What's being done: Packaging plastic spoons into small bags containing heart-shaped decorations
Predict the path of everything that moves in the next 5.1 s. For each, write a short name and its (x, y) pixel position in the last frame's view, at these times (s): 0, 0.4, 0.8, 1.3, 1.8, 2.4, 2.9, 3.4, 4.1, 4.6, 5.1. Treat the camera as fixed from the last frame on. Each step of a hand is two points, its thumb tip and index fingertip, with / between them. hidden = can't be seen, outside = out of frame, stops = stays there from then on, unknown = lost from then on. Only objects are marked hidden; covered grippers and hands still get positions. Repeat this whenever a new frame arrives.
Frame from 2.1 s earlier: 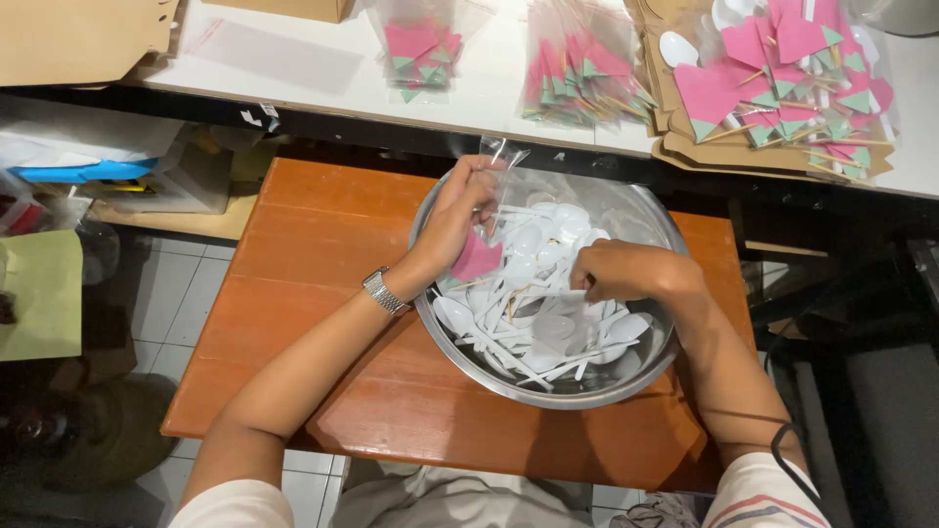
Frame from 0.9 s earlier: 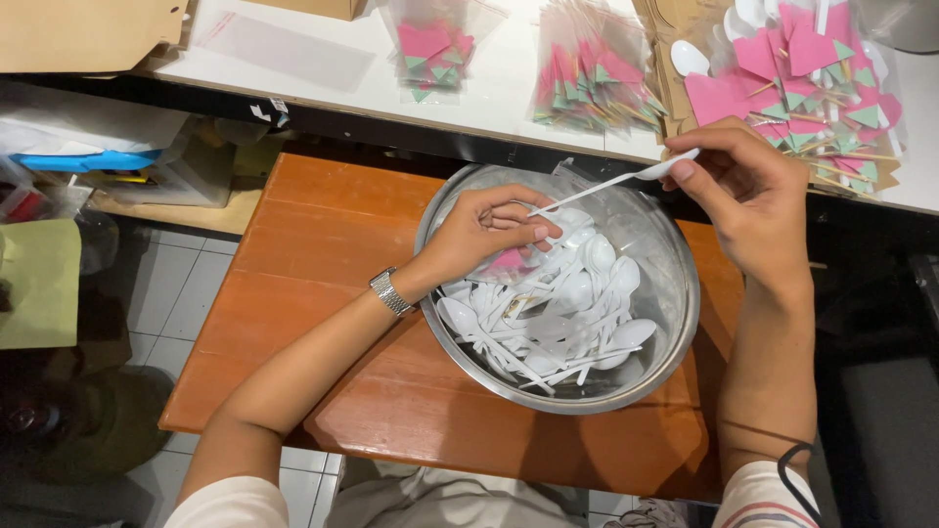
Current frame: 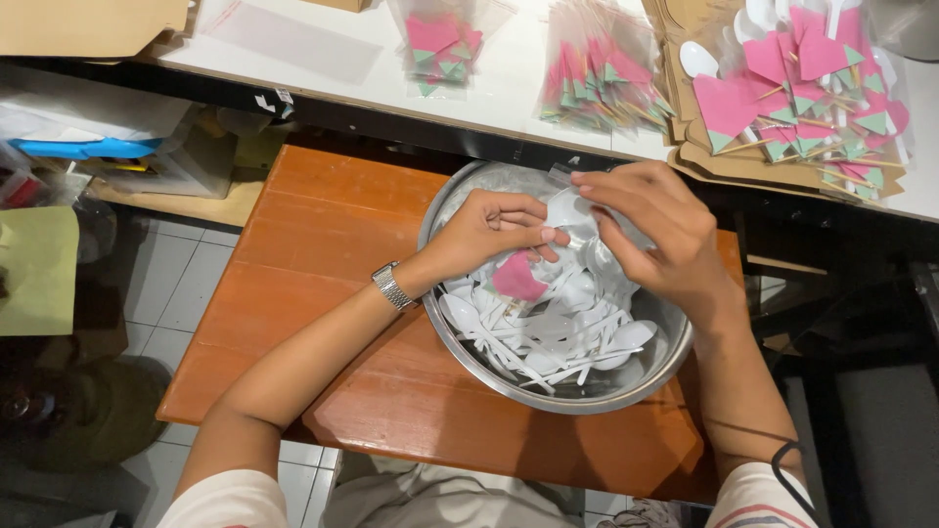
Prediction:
clear bag with pink heart pick: (531, 246) (529, 244) (513, 237) (522, 208) (530, 155) (514, 192) (536, 158) (512, 169) (904, 33) (893, 42) (880, 53)
white plastic spoon: (549, 232) (529, 238) (501, 230) (535, 196) (536, 137) (520, 186) (536, 149) (506, 169) (868, 19) hidden hidden
left hand: (552, 237)/(565, 223) (552, 229)/(561, 207) (532, 189)/(541, 182) (537, 197)/(541, 170) (546, 214)/(542, 181) (516, 169)/(520, 157) (522, 183)/(494, 166) (538, 204)/(539, 181) (532, 194)/(536, 170) (535, 198)/(540, 179) (537, 205)/(543, 195)
right hand: (591, 200)/(576, 194) (566, 223)/(556, 186) (546, 242)/(549, 249) (569, 209)/(564, 198) (561, 220)/(565, 224) (548, 256)/(558, 267) (568, 220)/(569, 198) (559, 217)/(565, 172) (861, 70)/(861, 67) (881, 69)/(861, 56) (624, 128)/(630, 98)

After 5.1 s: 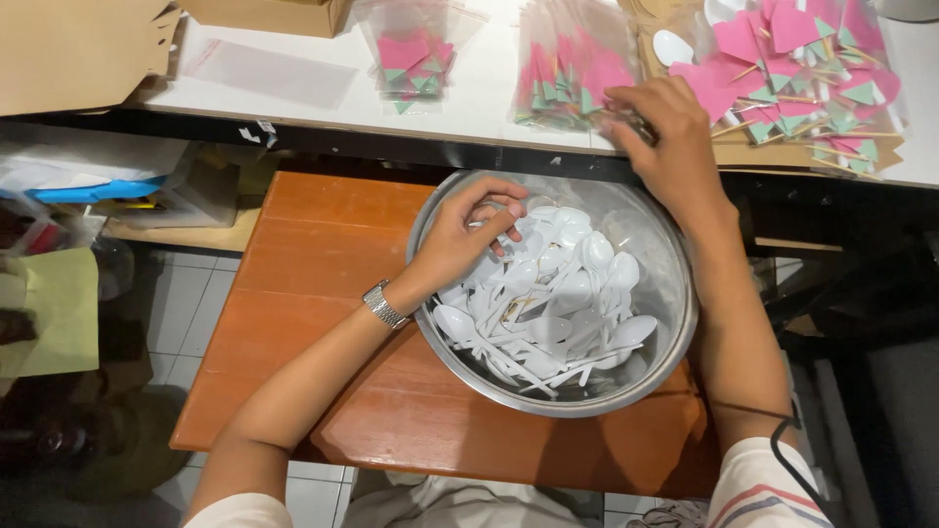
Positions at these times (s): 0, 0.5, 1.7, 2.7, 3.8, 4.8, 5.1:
clear bag with pink heart pick: (605, 81) (516, 240) (485, 219) (499, 244) (512, 243) stops
white plastic spoon: hidden hidden (585, 232) (705, 165) (683, 165) (549, 219) (549, 220)
left hand: (519, 211)/(526, 200) (523, 218)/(546, 203) (499, 191)/(498, 197) (525, 230)/(519, 216) (526, 234)/(533, 214) (522, 212)/(537, 209) (520, 212)/(536, 209)
right hand: (602, 125)/(605, 95) (567, 330)/(556, 331) (620, 192)/(613, 188) (774, 125)/(775, 119) (747, 127)/(744, 126) (582, 175)/(610, 167) (580, 175)/(610, 170)

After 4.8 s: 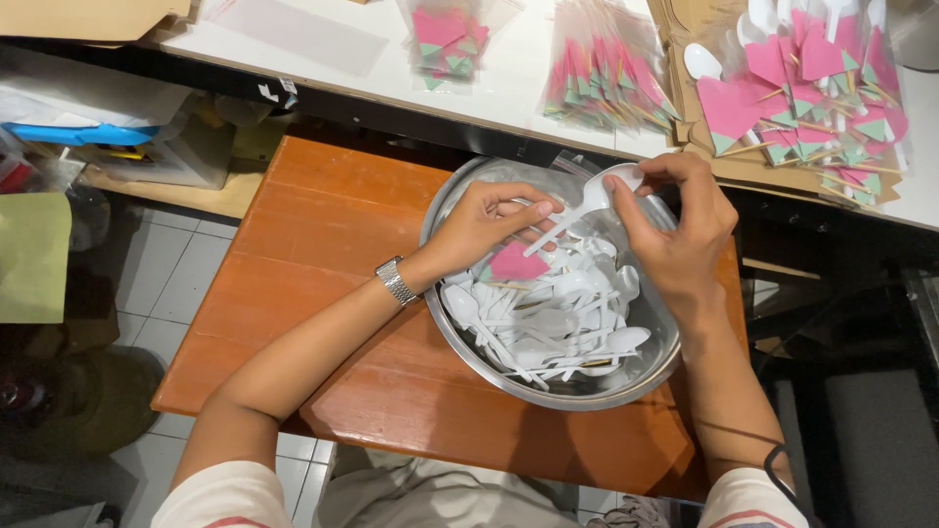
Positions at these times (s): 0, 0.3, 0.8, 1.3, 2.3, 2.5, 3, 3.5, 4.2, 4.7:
clear bag with pink heart pick: (534, 235) (534, 235) (527, 235) (525, 234) (555, 199) (562, 195) (594, 172) (553, 186) (533, 198) (875, 20)
white plastic spoon: (578, 213) (579, 213) (559, 224) (545, 230) (561, 185) (564, 190) (598, 171) (559, 184) (532, 193) (667, 130)
left hand: (549, 203)/(562, 202) (548, 203)/(561, 201) (547, 208)/(559, 206) (547, 209)/(559, 208) (558, 222)/(559, 178) (552, 218)/(560, 173) (553, 245)/(556, 232) (560, 225)/(559, 182) (526, 172)/(517, 144) (514, 161)/(518, 137)
right hand: (617, 172)/(648, 167) (617, 171)/(649, 169) (606, 175)/(628, 183) (585, 186)/(602, 193) (570, 206)/(558, 200) (576, 206)/(603, 155) (602, 181)/(606, 166) (564, 211)/(558, 192) (559, 243)/(551, 221) (894, 35)/(886, 32)

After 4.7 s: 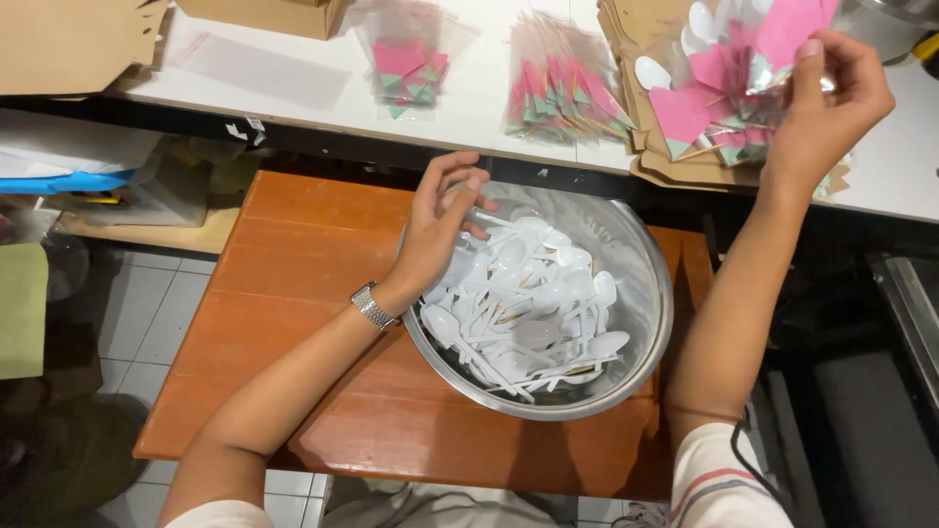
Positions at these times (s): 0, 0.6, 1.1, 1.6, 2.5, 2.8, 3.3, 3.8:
clear bag with pink heart pick: (792, 29) (781, 51) stops
white plastic spoon: (612, 145) (787, 45) stops
clear bag with pink heart pick: hidden (590, 96) (536, 195) (465, 254) (480, 241) (496, 260) (485, 242) (497, 251)
white plastic spoon: hidden hidden hidden hidden (618, 210) (638, 181) (637, 169) (576, 201)
left hand: (474, 183)/(477, 159) (487, 192)/(489, 172) (504, 201)/(530, 189) (479, 197)/(486, 202) (501, 211)/(488, 230) (509, 224)/(511, 200) (514, 231)/(514, 230) (521, 242)/(515, 230)
right hand: (815, 41)/(808, 38) (603, 147)/(603, 113) (565, 209)/(554, 199) (567, 323)/(560, 302) (672, 162)/(674, 157) (697, 143)/(699, 137) (701, 136)/(699, 132) (624, 162)/(620, 155)

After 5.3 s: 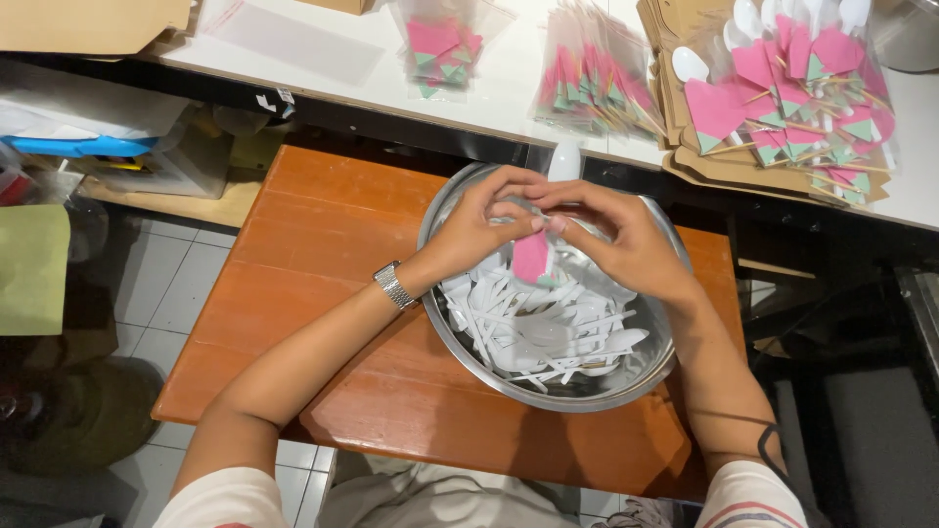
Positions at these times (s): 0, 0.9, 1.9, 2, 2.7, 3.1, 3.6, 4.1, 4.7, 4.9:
clear bag with pink heart pick: (544, 227) (572, 173) (596, 152) (596, 149) (530, 208) (862, 58) (844, 43) (834, 53) stops
white plastic spoon: (558, 198) (585, 169) (603, 146) (601, 146) (513, 211) (843, 48) (835, 37) (846, 36) stops
clear bag with pink heart pick: hidden hidden hidden hidden hidden hidden hidden (626, 81) (567, 257) (546, 259)
left hand: (544, 223)/(544, 179) (548, 243)/(550, 215) (539, 213)/(525, 182) (543, 209)/(538, 176) (473, 146)/(515, 155) (516, 174)/(534, 160) (530, 187)/(548, 192) (527, 188)/(546, 200) (527, 208)/(548, 200) (564, 284)/(563, 242)
right hand: (552, 221)/(536, 208) (578, 191)/(594, 153) (580, 188)/(594, 172) (574, 190)/(591, 165) (548, 244)/(542, 191) (864, 42)/(881, 34) (816, 63)/(843, 32) (656, 120)/(651, 119) (586, 276)/(580, 278) (541, 286)/(542, 276)

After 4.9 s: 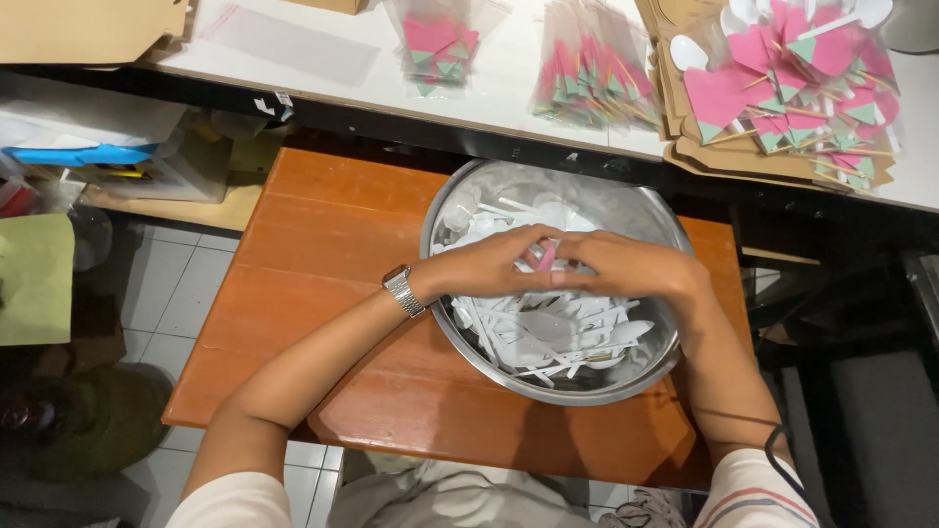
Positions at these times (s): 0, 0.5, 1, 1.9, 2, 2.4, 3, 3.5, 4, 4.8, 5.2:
clear bag with pink heart pick: (547, 255) (529, 229) (511, 222) (498, 248) (499, 248) (529, 232) (517, 227) (525, 237) (542, 239) (555, 205) (536, 223)
white plastic spoon: hidden hidden (574, 272) (641, 198) (642, 194) (670, 191) (630, 167) (625, 178) (562, 224) (552, 198) (545, 211)
left hand: (567, 280)/(564, 238) (525, 240)/(542, 214) (531, 184)/(542, 182) (522, 186)/(514, 206) (532, 194)/(531, 216) (535, 209)/(539, 184) (546, 223)/(539, 217) (546, 222)/(541, 214) (546, 218)/(549, 209) (541, 223)/(543, 191) (538, 210)/(563, 247)
right hand: (543, 282)/(544, 272) (604, 287)/(593, 266) (567, 261)/(574, 263) (707, 148)/(705, 142) (706, 148)/(706, 138) (733, 140)/(742, 131) (704, 127)/(706, 129) (695, 130)/(698, 127) (603, 171)/(591, 173) (597, 170)/(610, 137) (557, 209)/(624, 94)

